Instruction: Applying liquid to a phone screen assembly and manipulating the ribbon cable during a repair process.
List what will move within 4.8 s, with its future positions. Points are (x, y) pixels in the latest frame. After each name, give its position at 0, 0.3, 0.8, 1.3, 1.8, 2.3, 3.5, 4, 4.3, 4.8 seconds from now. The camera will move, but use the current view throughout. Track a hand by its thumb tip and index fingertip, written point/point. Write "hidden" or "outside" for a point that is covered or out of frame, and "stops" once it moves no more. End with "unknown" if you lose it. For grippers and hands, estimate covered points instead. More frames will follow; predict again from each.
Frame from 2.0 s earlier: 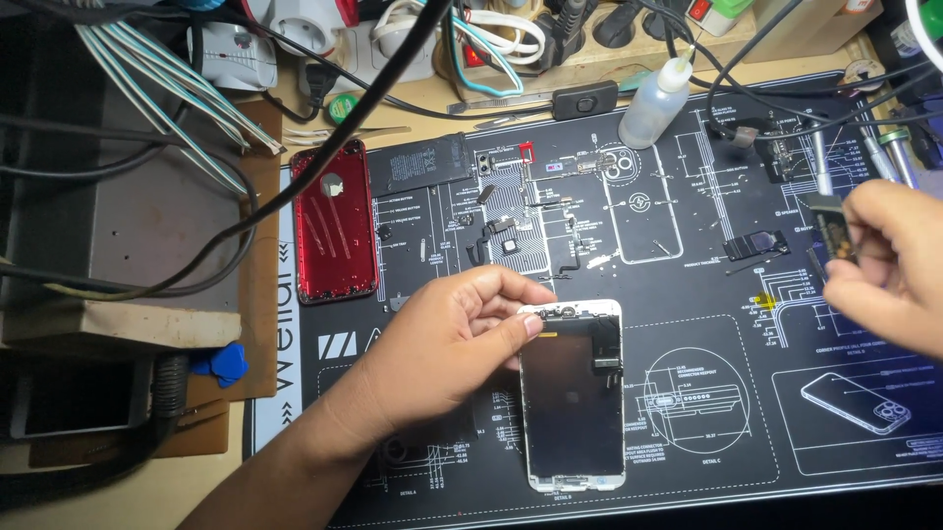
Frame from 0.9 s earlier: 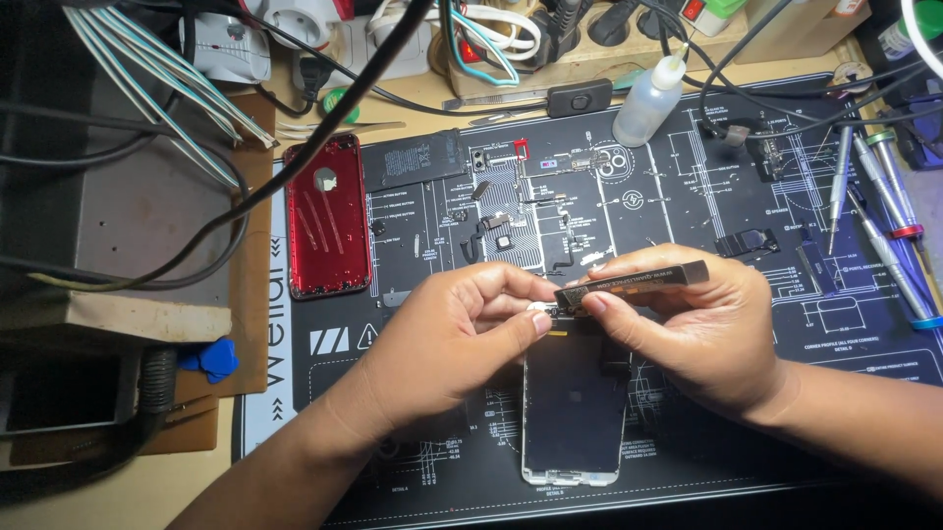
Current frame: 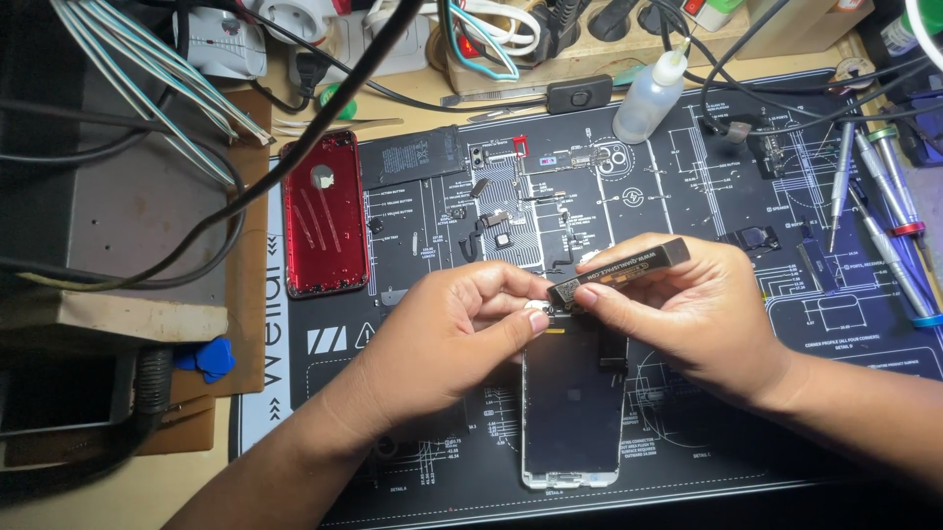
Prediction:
flat black pry tool with QR code: (619, 272) (700, 237) (677, 230) (653, 235) (624, 261) (620, 264) (617, 274) (609, 270) stops
left hand: (539, 321)/(549, 304) (541, 320)/(560, 304) (542, 321)/(562, 305) (550, 321)/(569, 306) (547, 317)/(557, 303) (545, 317)/(555, 304) (546, 320)/(558, 305) (545, 319)/(562, 304) (548, 315)/(562, 303) (560, 328)/(556, 307)
right hand: (584, 300)/(584, 277) (658, 253)/(662, 235) (694, 215)/(686, 215) (635, 252)/(639, 222) (598, 279)/(594, 257) (595, 285)/(593, 260) (592, 297)/(592, 271) (585, 290)/(583, 270) (586, 292)/(580, 269) (588, 298)/(583, 273)

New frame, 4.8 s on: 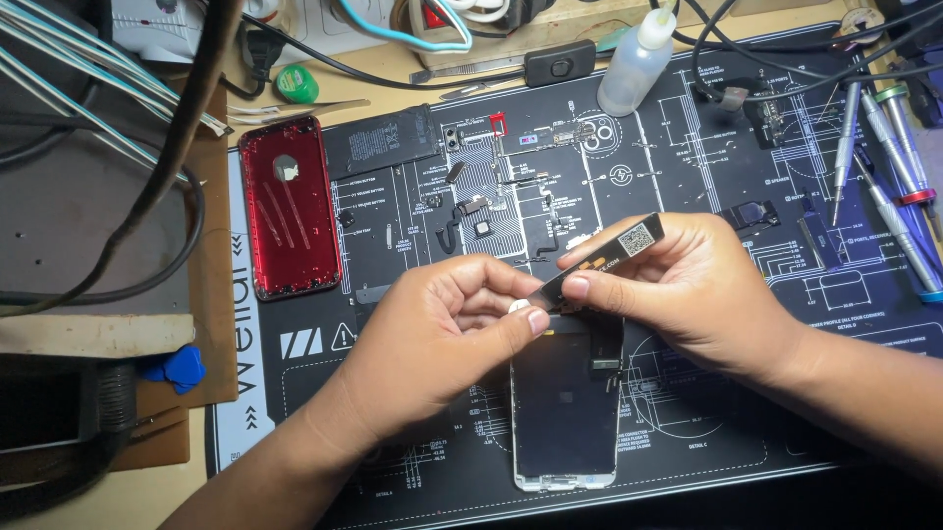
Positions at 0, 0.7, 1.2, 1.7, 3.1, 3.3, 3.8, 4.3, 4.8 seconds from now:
flat black pry tool with QR code: (595, 264) (615, 268) (613, 274) (605, 259) (603, 268) (600, 260) (601, 268) (594, 268) (589, 267)
left hand: (543, 324)/(539, 301) (546, 333)/(549, 303) (545, 334)/(547, 301) (545, 332)/(549, 306) (544, 340)/(544, 314) (546, 341)/(547, 316) stops
right hand: (573, 290)/(568, 263) (583, 294)/(583, 268) (582, 300)/(582, 276) (580, 288)/(576, 267) (578, 296)/(573, 271) (576, 290)/(568, 268) (577, 297)/(570, 274) (569, 298)/(561, 277) (566, 299)/(555, 281)

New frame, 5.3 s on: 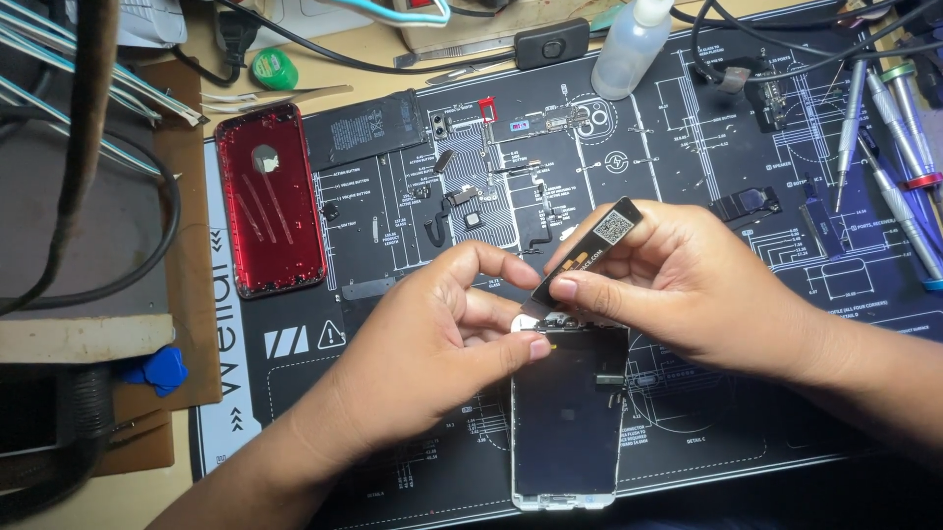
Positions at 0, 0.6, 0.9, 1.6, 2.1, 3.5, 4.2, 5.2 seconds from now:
white-framed phone screen assembly: (567, 412) (560, 415) (558, 416) (552, 417) (542, 419) (537, 423) (536, 423) (528, 431)
flat black pry tool with QR code: (582, 259) (586, 265) (581, 264) (580, 264) (580, 265) (584, 280) (581, 276) (570, 283)
left hand: (545, 346)/(531, 289) (543, 348)/(535, 285) (544, 351)/(535, 287) (542, 351)/(534, 288) (539, 353)/(529, 288) (536, 358)/(532, 293) (535, 358)/(530, 296) (536, 368)/(532, 307)
right hand: (561, 293)/(548, 277) (561, 304)/(548, 286) (561, 300)/(545, 282) (562, 302)/(548, 279) (561, 303)/(543, 284) (564, 313)/(550, 297) (561, 313)/(545, 298) (554, 328)/(535, 289)

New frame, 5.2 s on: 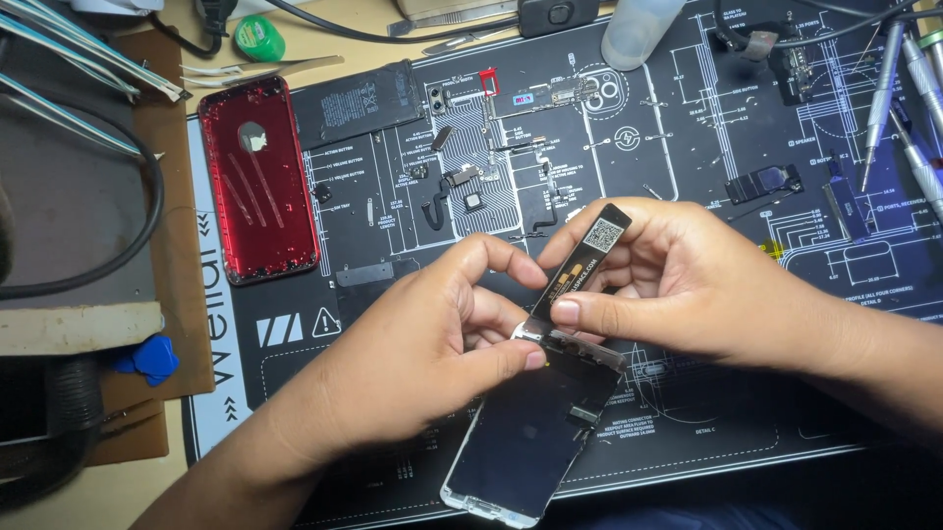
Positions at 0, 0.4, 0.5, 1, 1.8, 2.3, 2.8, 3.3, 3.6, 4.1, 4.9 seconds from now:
white-framed phone screen assembly: (532, 425) (527, 411) (524, 406) (511, 394) (510, 391) (516, 387) (514, 383) (450, 372) (439, 378) (443, 375) (447, 377)
flat black pry tool with QR code: (578, 269) (554, 247) (543, 234) (520, 213) (522, 211) (529, 208) (538, 205) (551, 219) (524, 210) (518, 198) (523, 202)
translucent needle-tip squeeze bottle: (641, 25) (641, 25) (641, 25) (641, 25) outside (691, 44) (691, 144) (713, 143) (674, 190) (630, 222) (618, 236)
left hand: (540, 359)/(536, 295) (523, 339)/(519, 270) (516, 329)/(513, 260) (499, 312)/(494, 243) (500, 308)/(496, 249) (507, 305)/(495, 260) (503, 303)/(493, 258) (481, 292)/(489, 262) (466, 280)/(472, 257) stops
right hand: (560, 318)/(540, 276) (698, 198)/(625, 181) (719, 145)/(671, 147) (672, 80)/(678, 23) (633, 23)/outside (684, 80)/outside (728, 173)/(723, 65) (750, 166)/(713, 81) (687, 212)/(658, 145) (624, 247)/(602, 190) (604, 269)/(587, 206)

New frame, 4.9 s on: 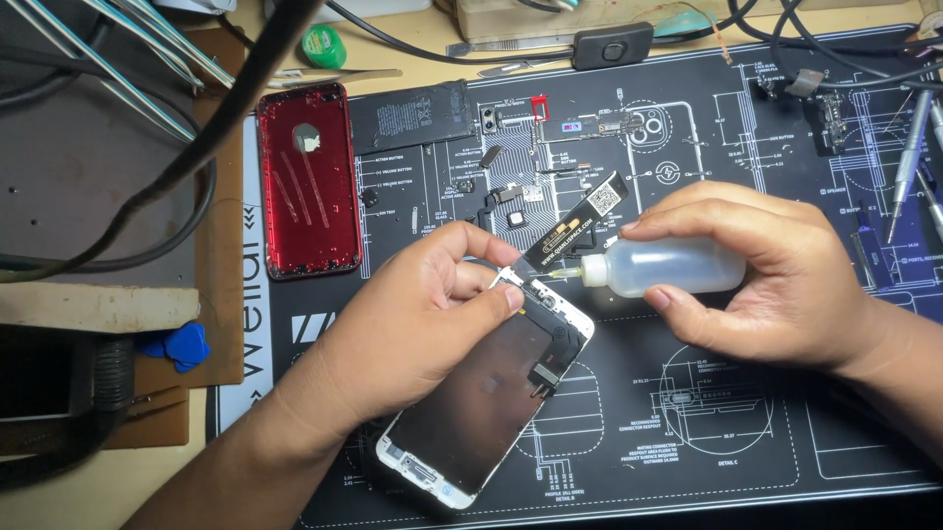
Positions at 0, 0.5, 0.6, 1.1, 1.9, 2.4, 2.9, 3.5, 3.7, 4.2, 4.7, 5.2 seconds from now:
flat black pry tool with QR code: (572, 225) (572, 226) (572, 225) (574, 226) (575, 220) (577, 222) (574, 221) (569, 222) (571, 225) (571, 224) (575, 228) (602, 246)
translucent needle-tip squeeze bottle: (666, 266) (665, 267) (665, 267) (668, 268) (680, 267) (672, 271) (681, 265) (780, 131) (784, 77) (739, 54) stops
left hand: (517, 293)/(518, 270) (516, 292)/(519, 270) (516, 292)/(519, 270) (516, 294)/(521, 270) (514, 289)/(519, 266) (516, 292)/(521, 267) (515, 292)/(517, 268) (514, 294)/(516, 270) (515, 295)/(516, 271) (514, 294)/(517, 271) (516, 295)/(519, 271) (533, 309)/(536, 285)
right hand: (647, 297)/(634, 235) (642, 296)/(633, 234) (640, 296)/(633, 235) (642, 295)/(633, 237) (654, 295)/(644, 233) (646, 297)/(638, 238) (657, 291)/(649, 227) (758, 160)/(828, 73) (759, 109)/(827, 37) (737, 73)/(774, 22) (794, 89)/(870, 57) (627, 261)/(634, 272)

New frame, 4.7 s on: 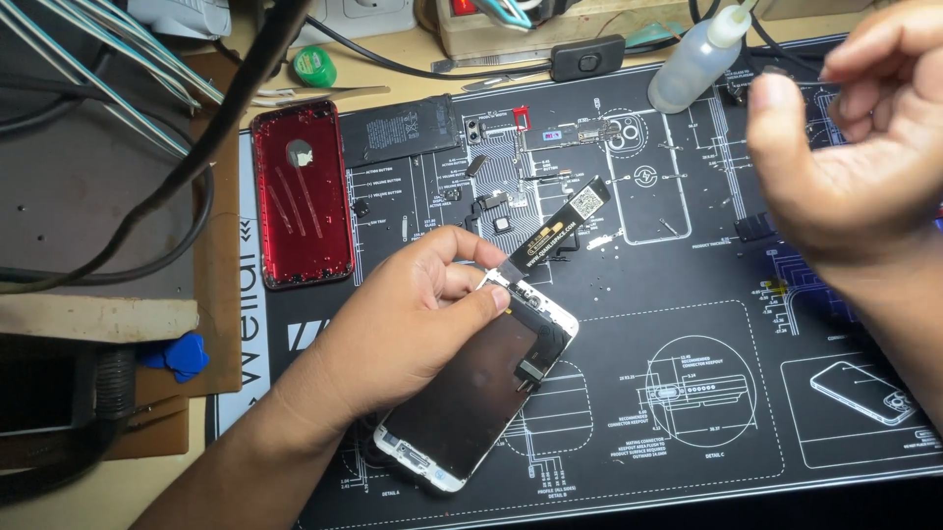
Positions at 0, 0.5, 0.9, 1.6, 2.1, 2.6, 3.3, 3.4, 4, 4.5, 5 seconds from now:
white-framed phone screen assembly: (477, 383) (488, 390) stops
flat black pry tool with QR code: (557, 228) (584, 245) (596, 266) (601, 276) (603, 282) (602, 282) (604, 287) (604, 286) (605, 293) (610, 300) (614, 303)
left hand: (502, 293)/(506, 270) (519, 306)/(522, 284) (530, 318)/(535, 296) (528, 321)/(536, 300) (529, 327)/(539, 308) (530, 329)/(541, 308) (530, 333)/(544, 313) (530, 333)/(543, 313) (533, 338)/(545, 319) stops
right hand: (755, 92)/(823, 60) (607, 258)/(615, 268) (581, 291)/(569, 256) (577, 298)/(564, 287) (577, 304)/(561, 296) (580, 305)/(565, 301) (581, 312)/(565, 305) (582, 312)/(564, 305) (581, 318)/(563, 310) (578, 325)/(563, 316) (581, 327)/(569, 323)

